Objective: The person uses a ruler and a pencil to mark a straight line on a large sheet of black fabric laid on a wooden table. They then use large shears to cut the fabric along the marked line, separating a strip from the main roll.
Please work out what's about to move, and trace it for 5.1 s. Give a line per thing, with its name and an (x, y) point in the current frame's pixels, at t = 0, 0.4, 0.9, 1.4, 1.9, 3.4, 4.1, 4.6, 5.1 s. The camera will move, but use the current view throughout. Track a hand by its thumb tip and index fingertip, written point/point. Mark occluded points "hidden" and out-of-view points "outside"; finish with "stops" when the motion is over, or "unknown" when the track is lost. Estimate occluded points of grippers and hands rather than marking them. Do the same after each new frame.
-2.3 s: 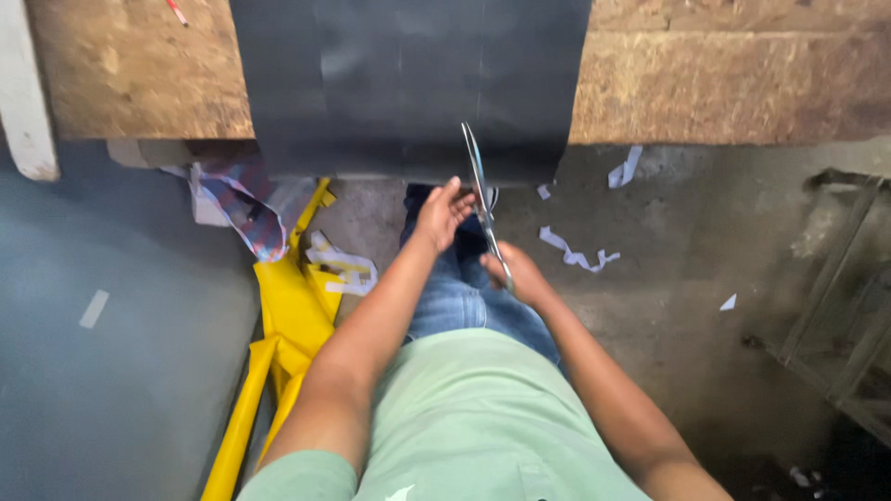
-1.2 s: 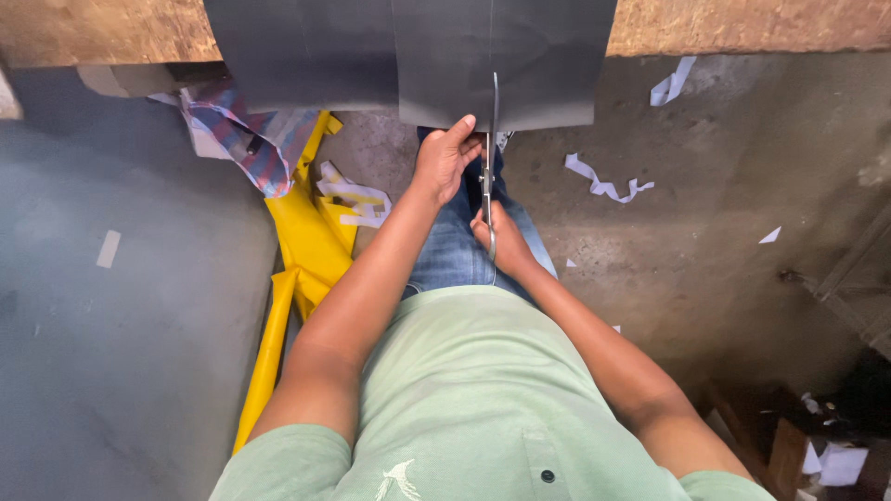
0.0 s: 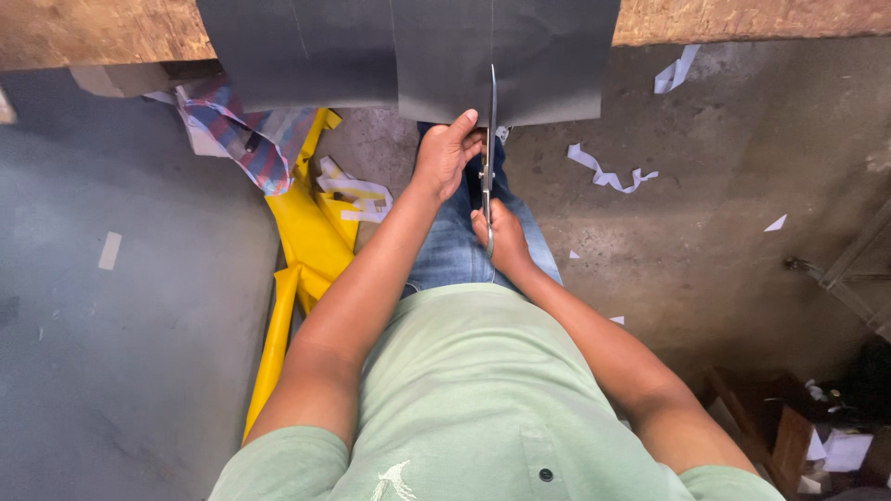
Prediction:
large metal shears: (487, 175) (488, 176) (490, 134) (491, 130) (493, 92) (498, 42) (498, 38) (497, 1) outside
roll of black fabric: (415, 56) (414, 55) (414, 52) (414, 53) (415, 52) (407, 23) stops
left hand: (484, 115)/(484, 123) (484, 114)/(487, 121) (483, 117)/(486, 123) (483, 118)/(487, 123) (479, 119)/(482, 127) (460, 56)/(453, 20) (477, 72)/(504, 38) (482, 74)/(510, 44) (478, 73)/(499, 55)
right hand: (474, 219)/(480, 229) (469, 217)/(481, 233) (465, 180)/(480, 194) (464, 174)/(482, 192) (464, 145)/(485, 167) (469, 97)/(491, 126) (470, 102)/(491, 126) (468, 67)/(488, 92) outside/(491, 31)

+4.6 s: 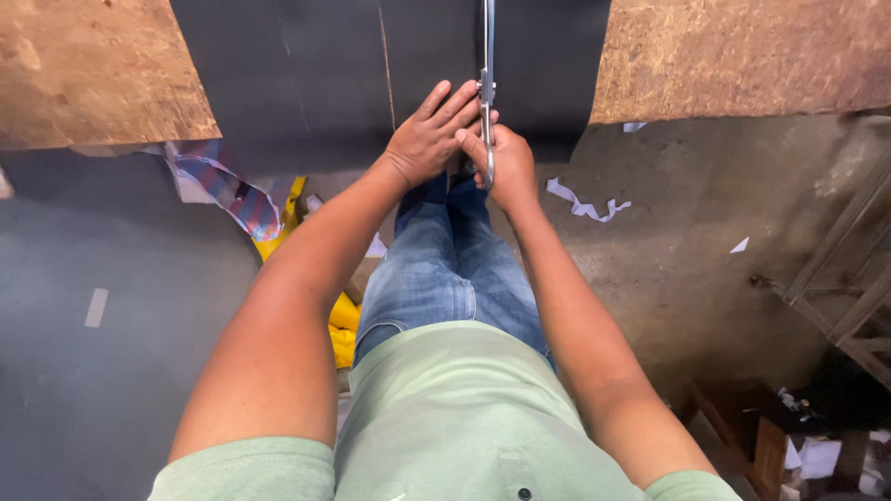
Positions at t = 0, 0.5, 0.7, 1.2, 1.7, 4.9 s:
large metal shears: (487, 86) (488, 29) outside outside outside hidden
right hand: (462, 143)/(480, 162) (461, 86)/(483, 111) (461, 57)/(498, 87) outside/(493, 4) outside outside

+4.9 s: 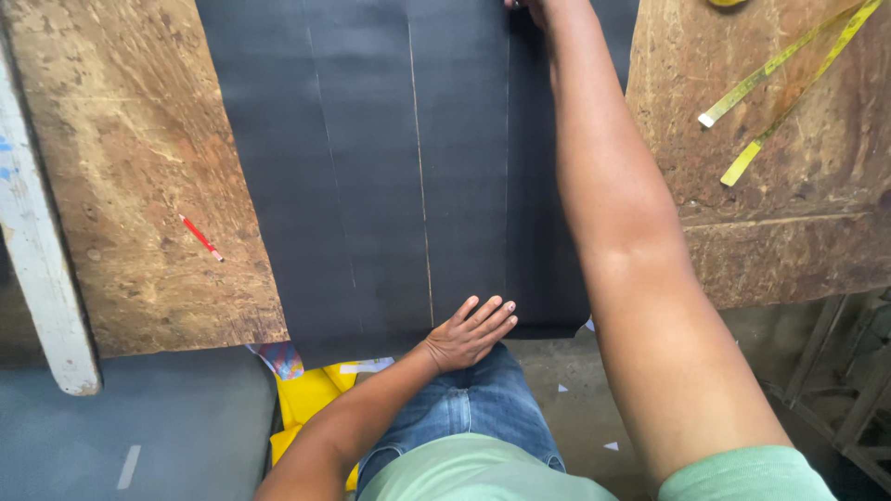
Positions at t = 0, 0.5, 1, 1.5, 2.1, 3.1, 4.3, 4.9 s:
large metal shears: hidden hidden hidden (640, 97) (561, 99) (583, 298) (577, 325) (577, 274)
roll of black fabric: (425, 167) (425, 167) (425, 167) (444, 198) (447, 208) (449, 195) (488, 210) (494, 240)
red pencil: (200, 237) (200, 237) (200, 237) (201, 227) (323, 166) (366, 308) hidden (404, 298)
left hand: (497, 346)/(519, 327) (501, 345)/(522, 325) (498, 333)/(511, 309) (224, 228)/(193, 236) (322, 178)/(320, 180) (365, 326)/(361, 316) (397, 372)/(385, 343) (421, 321)/(406, 285)

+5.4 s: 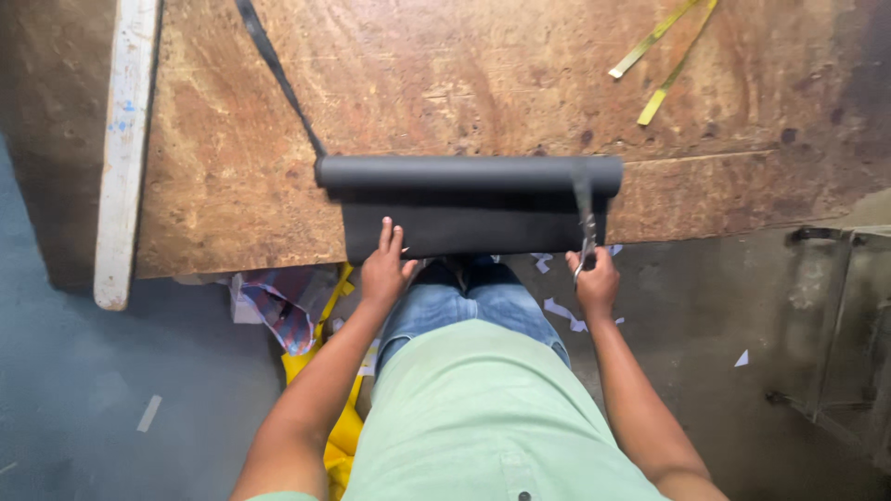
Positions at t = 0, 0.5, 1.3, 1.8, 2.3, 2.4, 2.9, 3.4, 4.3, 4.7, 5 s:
large metal shears: (586, 230) (702, 155) (691, 143) (691, 143) (691, 143) (691, 143) (669, 165) (702, 164) (684, 204) (562, 281) (434, 300)
roll of black fabric: (471, 198) (462, 198) (460, 173) (470, 64) (475, 51) (476, 49) (452, 81) (492, 83) (520, 89) (438, 213) (438, 213)
red pencil: (404, 250) (402, 227) (441, 156) (444, 19) outside outside hidden hidden hidden hidden hidden
yellow measuring tape: (668, 53) (668, 53) outside (832, 5) (832, 5) (832, 5) (832, 5) hidden hidden hidden hidden
left hand: (416, 271)/(401, 236) (429, 250)/(401, 229) (433, 139)/(436, 148) outside unknown
right hand: (571, 259)/(587, 260) (665, 192)/(684, 200) outside (752, 37)/(761, 13) (640, 115)/(638, 101) (629, 131)/(626, 118) (625, 203)/(647, 186) (662, 201)/(688, 193) (654, 222)/(647, 232) (525, 310)/(522, 331) (418, 335)/(427, 346)

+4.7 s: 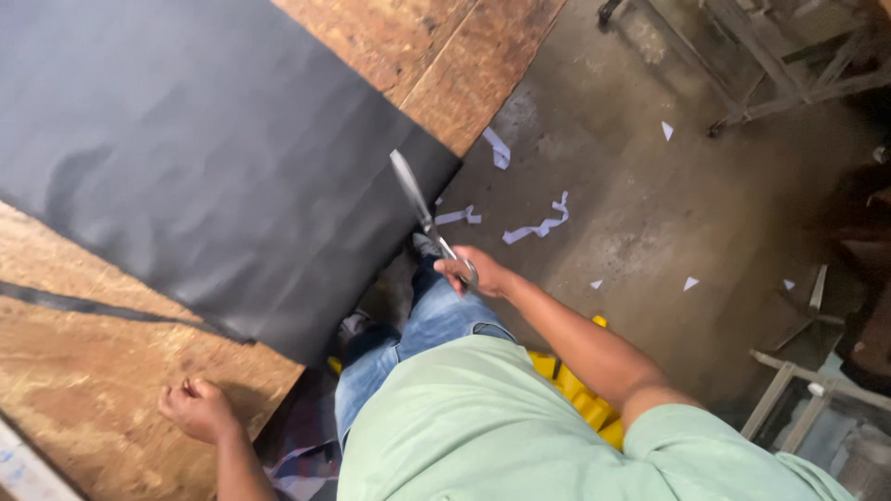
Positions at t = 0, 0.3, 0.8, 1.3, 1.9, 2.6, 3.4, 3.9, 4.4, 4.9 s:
large metal shears: (432, 227) (368, 337) (333, 341) (325, 372) (277, 373) (278, 370) (275, 369) (247, 359) (227, 344) (213, 339)
thin black fabric strip: (104, 309) (104, 309) (104, 309) (192, 308) (225, 351) (234, 347) (233, 349) (233, 350) (235, 351) (228, 360)
left hand: (194, 389)/(183, 382) (183, 381)/(169, 371) (204, 389)/(198, 380) (214, 350)/(203, 337) (244, 361)/(242, 380) (239, 348)/(237, 365) (237, 351)/(237, 366) (237, 355)/(235, 370) (235, 359)/(238, 371) (233, 371)/(229, 377)
right hand: (436, 272)/(453, 288) (390, 371)/(406, 371) (359, 375)/(372, 375) (369, 398)/(381, 397) (317, 406)/(328, 404) (309, 400)/(320, 396) (309, 396)/(322, 397) (282, 385)/(296, 385) (257, 370)/(269, 369) (248, 364)/(261, 366)

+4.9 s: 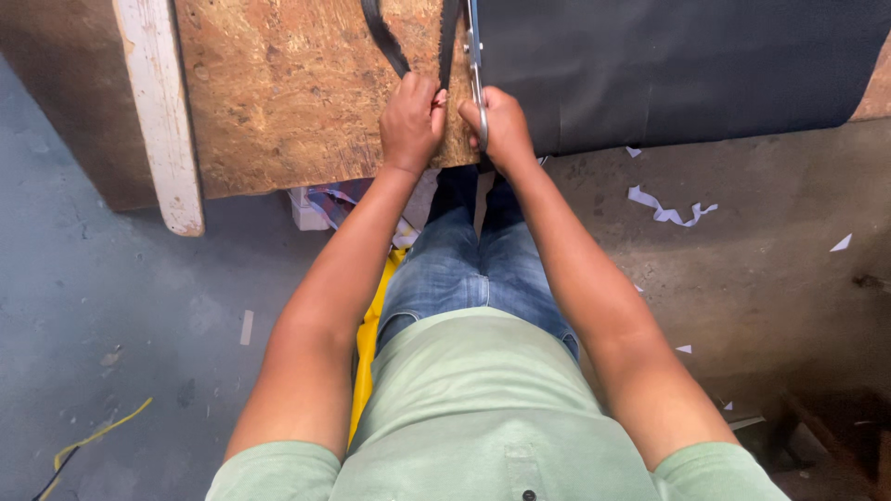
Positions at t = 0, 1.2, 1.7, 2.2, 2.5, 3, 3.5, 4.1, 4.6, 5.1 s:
large metal shears: (475, 50) outside outside outside outside outside outside outside outside outside
thin black fabric strip: (404, 70) (393, 57) (385, 44) (381, 35) (381, 31) (378, 22) (375, 9) outside outside outside
left hand: (444, 102)/(435, 105) (447, 110)/(439, 107) (446, 115)/(439, 111) (446, 115)/(440, 113) (446, 115)/(440, 114) (445, 117)/(439, 115) (445, 116)/(438, 118) (446, 117)/(438, 121) (446, 121)/(440, 120) (448, 124)/(441, 120)
right hand: (465, 112)/(471, 126) (454, 34)/(467, 48) outside/(463, 11) outside outside outside outside outside outside outside

